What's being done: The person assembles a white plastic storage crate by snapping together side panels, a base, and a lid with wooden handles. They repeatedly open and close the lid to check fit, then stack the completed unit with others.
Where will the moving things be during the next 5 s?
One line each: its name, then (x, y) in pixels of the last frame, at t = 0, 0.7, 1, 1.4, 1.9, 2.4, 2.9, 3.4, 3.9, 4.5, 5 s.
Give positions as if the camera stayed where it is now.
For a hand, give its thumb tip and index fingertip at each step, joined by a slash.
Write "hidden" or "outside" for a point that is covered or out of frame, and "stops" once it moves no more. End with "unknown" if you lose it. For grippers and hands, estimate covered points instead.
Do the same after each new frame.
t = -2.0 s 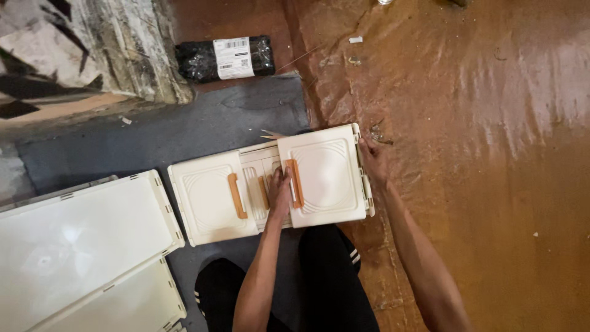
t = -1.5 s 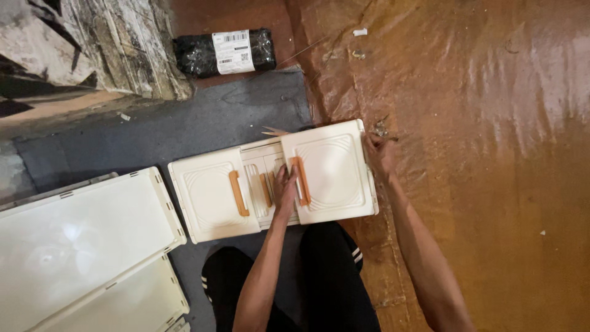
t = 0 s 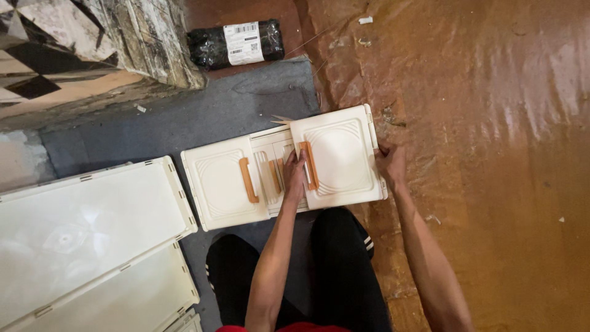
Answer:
white folding plastic crate with wooden handles: (284, 168) (280, 168) (279, 168) (281, 167) (281, 171) (277, 174) (285, 177) (276, 188) (249, 208) (277, 189) (286, 174)
left hand: (303, 151)/(304, 146) (302, 150)/(303, 145) (301, 150)/(301, 146) (302, 150)/(303, 147) (305, 156)/(301, 149) (344, 168)/(334, 147) (284, 200)/(271, 187) (251, 225)/(219, 206) (151, 266)/(127, 253) (220, 218)/(205, 205) (277, 175)/(270, 176)
right hand: (374, 150)/(371, 140) (379, 178)/(380, 167) (378, 177)/(379, 164) (379, 176)/(381, 165) (379, 176)/(377, 164) (378, 175)/(374, 165) (366, 185)/(378, 176) (301, 219)/(320, 178) (334, 223)/(350, 191) (411, 206)/(417, 193) (393, 198)/(405, 185)

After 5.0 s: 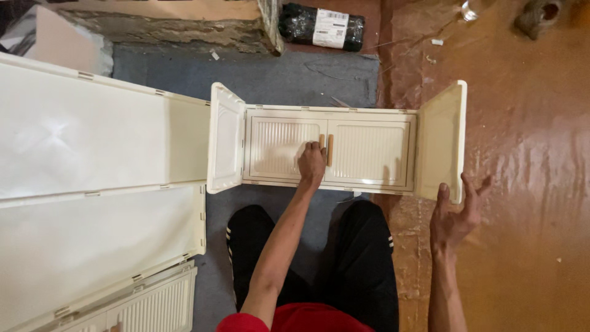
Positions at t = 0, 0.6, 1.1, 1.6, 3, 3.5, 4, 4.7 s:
white folding plastic crate with wooden handles: (334, 148) (333, 152) (321, 161) (314, 180) (329, 172) (331, 171) (317, 170) (341, 155)
left hand: (324, 146)/(317, 146) (324, 158)/(317, 158) (318, 203)/(313, 194) (262, 219)/(252, 210) (256, 222)/(248, 201) (253, 217)/(246, 202) (327, 230)/(332, 209) (430, 197)/(444, 193)
right hand: (444, 184)/(461, 173) (357, 158)/(364, 140) (291, 167)/(295, 146) (271, 205)/(269, 188) (229, 202)/(239, 204) (235, 200)/(242, 200) (420, 198)/(414, 187) (467, 207)/(463, 194)

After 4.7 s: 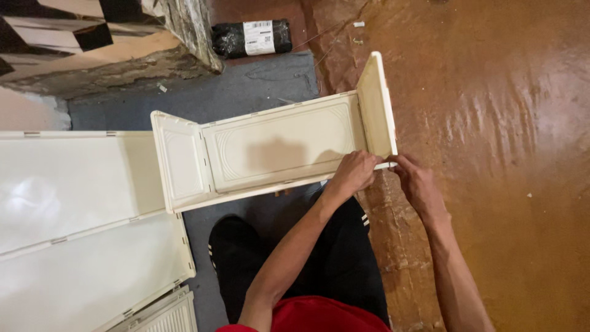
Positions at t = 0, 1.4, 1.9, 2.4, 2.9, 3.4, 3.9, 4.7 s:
white folding plastic crate with wooden handles: (281, 148) (283, 147) (278, 150) (288, 153) (289, 155) (291, 155) (293, 159) (280, 170)
left hand: (369, 169)/(380, 163) (353, 163)/(362, 159) (207, 158)/(203, 164) (212, 174)/(212, 176) (214, 178)/(212, 185) (210, 181)/(210, 189) (210, 182)/(215, 189) (189, 185)/(197, 201)
right hand: (394, 167)/(389, 156) (405, 154)/(390, 148) (334, 119)/(339, 110) (337, 136)/(343, 145) (341, 141)/(340, 151) (337, 140)/(340, 150) (308, 164)/(306, 132) (256, 187)/(226, 176)

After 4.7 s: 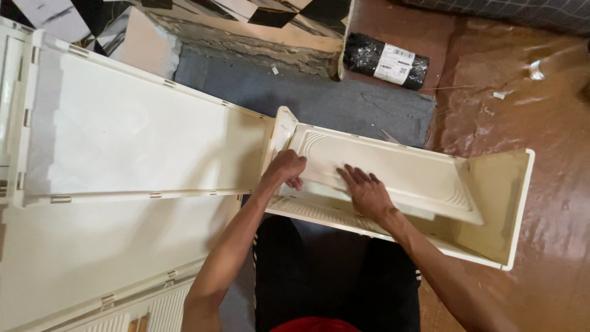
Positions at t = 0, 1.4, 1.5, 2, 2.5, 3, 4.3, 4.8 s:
white folding plastic crate with wooden handles: (387, 184) (388, 176) (388, 179) (399, 185) (394, 182) (379, 178) (374, 174) (371, 170)
left hand: (304, 157)/(299, 173) (287, 107)/(298, 106) (289, 107)/(299, 108) (297, 107)/(307, 108) (290, 109)/(301, 107) (346, 124)/(347, 105) (481, 138)/(484, 137) (477, 166)/(483, 159)
right hand: (358, 189)/(338, 165) (300, 111)/(299, 100) (307, 116)/(303, 107) (308, 136)/(306, 119) (309, 137)/(307, 120) (431, 159)/(426, 145) (530, 144)/(495, 142) (513, 168)/(490, 163)

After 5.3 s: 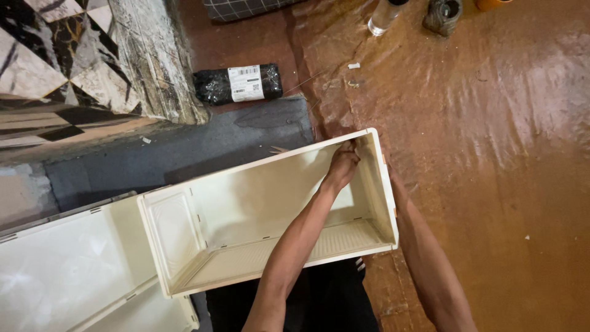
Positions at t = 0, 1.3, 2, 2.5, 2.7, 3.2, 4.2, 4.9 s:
white folding plastic crate with wooden handles: (273, 210) (281, 230) (284, 245) (282, 246) (287, 253) (277, 313) outside outside
left hand: (358, 160)/(362, 134) (289, 297)/(276, 280) (166, 298)/(158, 275) (168, 299)/(154, 278) (172, 297)/(159, 279) (180, 321)/(150, 316) outside outside
right hand: (382, 159)/(369, 151) (395, 238)/(403, 210) (403, 249)/(409, 222) (402, 239)/(411, 213) (399, 247)/(408, 220) (311, 298)/(308, 272) outside outside

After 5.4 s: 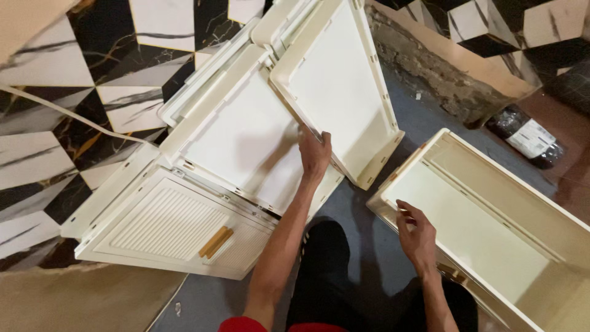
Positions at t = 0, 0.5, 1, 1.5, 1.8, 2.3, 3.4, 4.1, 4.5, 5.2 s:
white rectangular plastic lid panel with slots: (337, 88) (333, 94) (329, 82) (290, 48) (294, 102) (430, 232) (508, 230) (497, 225) (493, 220) (491, 220)
left hand: (327, 131)/(311, 123) (317, 140)/(305, 135) (315, 140)/(306, 134) (249, 114)/(240, 111) (250, 132)/(244, 115) (301, 151)/(305, 139) (384, 161)/(383, 148) (380, 157)/(377, 148) (378, 155)/(372, 150) (378, 153)/(376, 143)
right hand: (399, 215)/(400, 202) (401, 215)/(402, 203) (402, 215)/(404, 202) (399, 212)/(400, 196) (381, 232)/(383, 225) (533, 328)/(519, 327) outside outside (589, 314)/(588, 318) outside/(585, 317)

